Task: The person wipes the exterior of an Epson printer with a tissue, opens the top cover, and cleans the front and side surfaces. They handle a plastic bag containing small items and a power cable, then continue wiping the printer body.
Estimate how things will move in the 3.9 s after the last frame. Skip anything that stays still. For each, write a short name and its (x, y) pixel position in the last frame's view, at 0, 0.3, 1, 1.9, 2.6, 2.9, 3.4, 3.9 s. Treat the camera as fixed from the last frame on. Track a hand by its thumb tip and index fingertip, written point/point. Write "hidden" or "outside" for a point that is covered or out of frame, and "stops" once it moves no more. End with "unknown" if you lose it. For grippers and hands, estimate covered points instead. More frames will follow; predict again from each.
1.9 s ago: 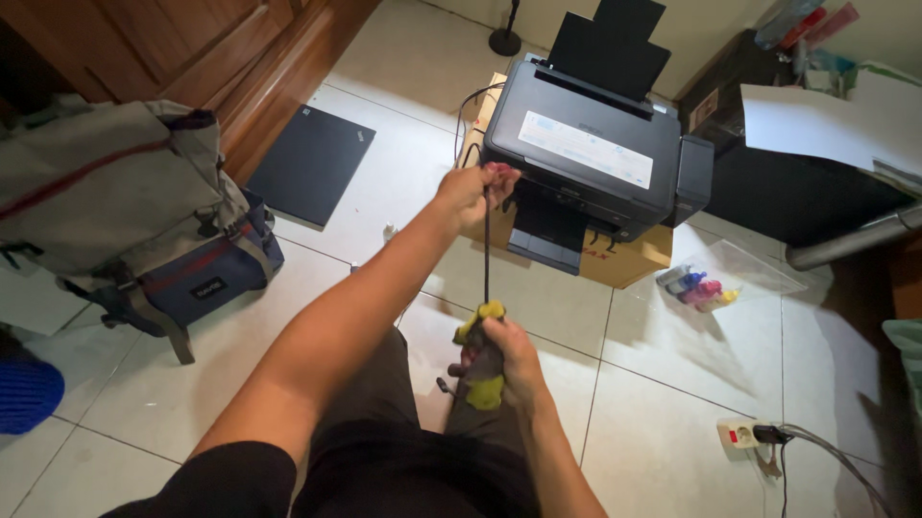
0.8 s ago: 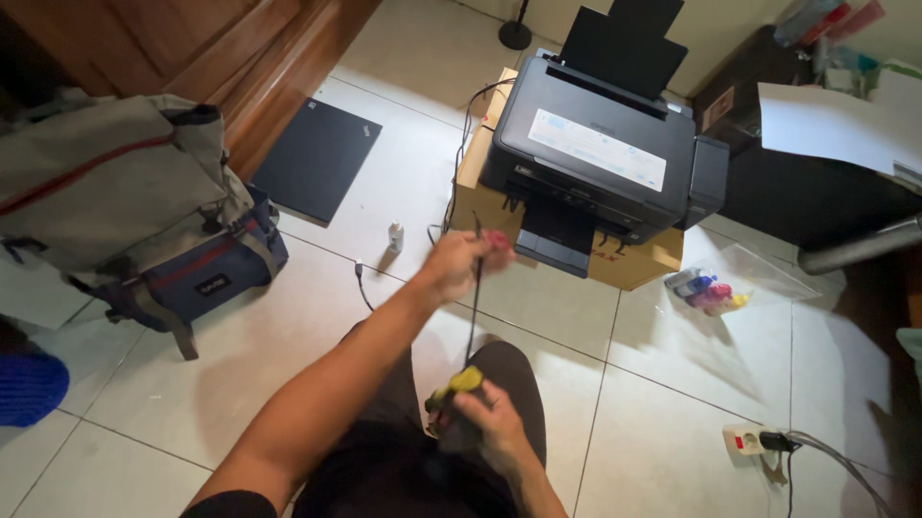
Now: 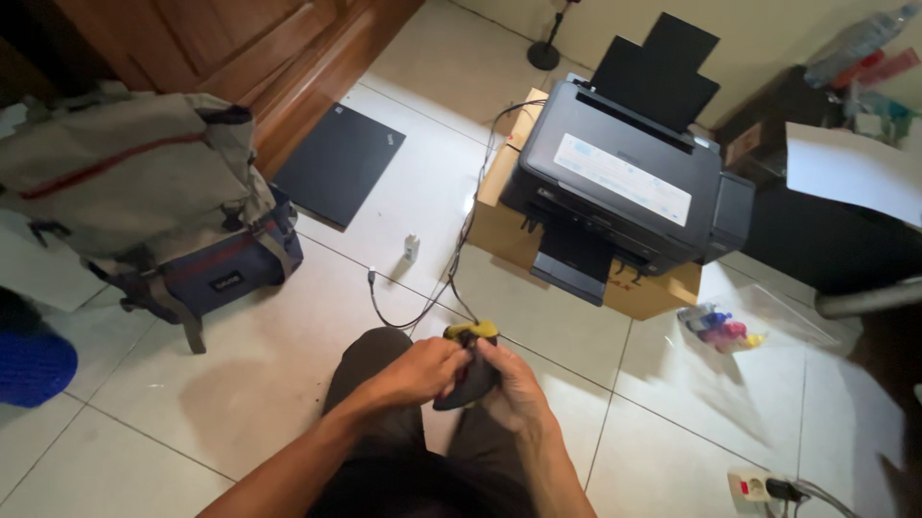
gray and yellow cloth: (470, 367) (446, 335) (473, 133) (480, 79) outside (548, 10) (506, 72) (507, 68)
black power cable: (461, 299) (440, 275) (453, 106) (444, 74) outside outside outside (468, 58)
left hand: (466, 355)/(453, 381) (438, 347)/(428, 369) (450, 140)/(458, 148) outside/(413, 17) outside outside outside outside
right hand: (485, 342)/(465, 346) (451, 300)/(441, 298) (482, 102)/(463, 109) (495, 47)/(484, 50) outside outside (541, 52)/(534, 46) (537, 46)/(527, 42)

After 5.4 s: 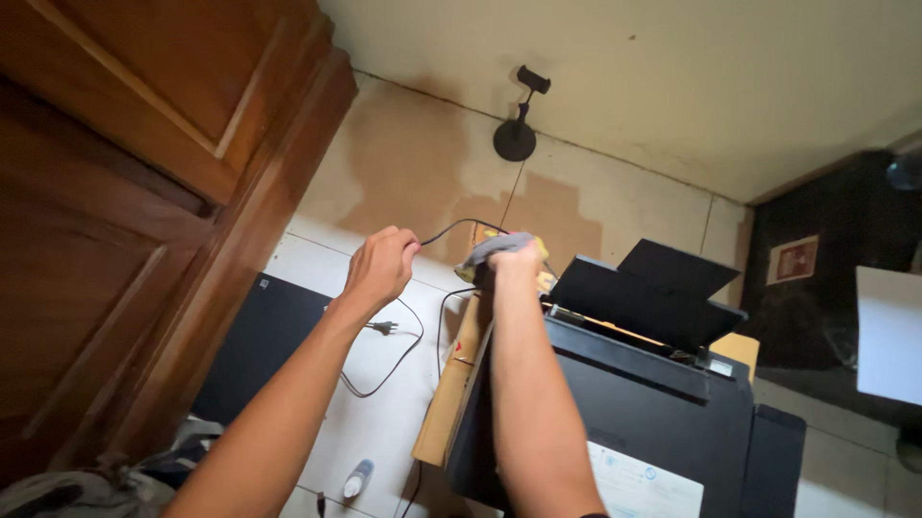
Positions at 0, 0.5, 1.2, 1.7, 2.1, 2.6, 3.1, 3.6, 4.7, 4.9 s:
gray and yellow cloth: (494, 252) (473, 324) (601, 389) (665, 283) (472, 308) (507, 295) (525, 292) (520, 307) (536, 317) (534, 314)
black power cable: (428, 242) (425, 235) (443, 267) (475, 222) (479, 185) (451, 274) (513, 264) (513, 293) (510, 280) (510, 277)
left hand: (415, 244)/(415, 247) (408, 231)/(407, 234) (435, 270)/(433, 267) (478, 228)/(474, 214) (471, 186)/(467, 176) (446, 237)/(442, 230) (529, 234)/(521, 241) (524, 251)/(512, 257) (521, 242)/(518, 248) (517, 241)/(513, 247)
right hand: (535, 237)/(519, 228) (504, 269)/(478, 272) (670, 324)/(632, 303) (694, 246)/(651, 242) (530, 280)/(517, 264) (540, 299)/(532, 286) (547, 298)/(540, 293) (553, 329)/(545, 320) (584, 338)/(573, 340) (578, 331)/(570, 333)

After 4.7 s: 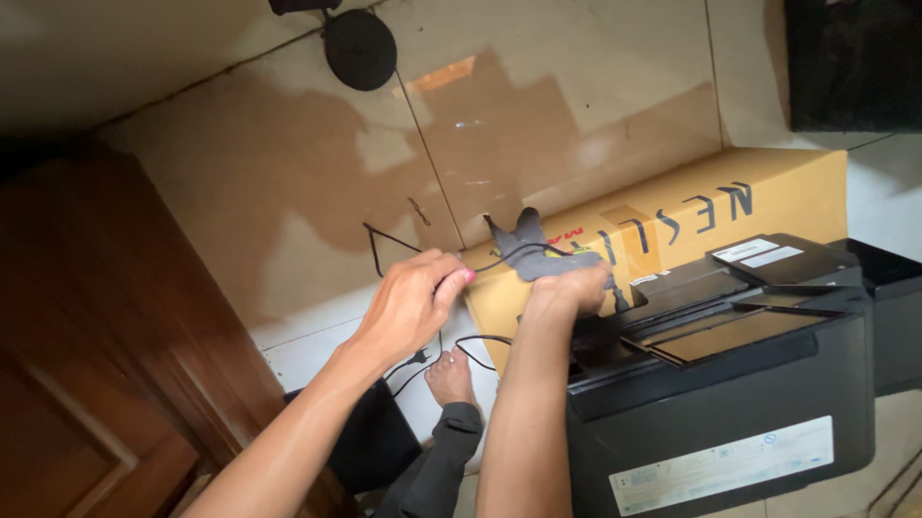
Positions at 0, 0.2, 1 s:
gray and yellow cloth: (536, 252) (532, 253) (437, 298)
black power cable: (481, 269) (479, 266) (420, 264)
left hand: (465, 275)/(465, 276) (459, 273)/(458, 275) (426, 278)/(428, 257)
right hand: (606, 255)/(593, 252) (594, 251)/(585, 250) (457, 257)/(440, 255)

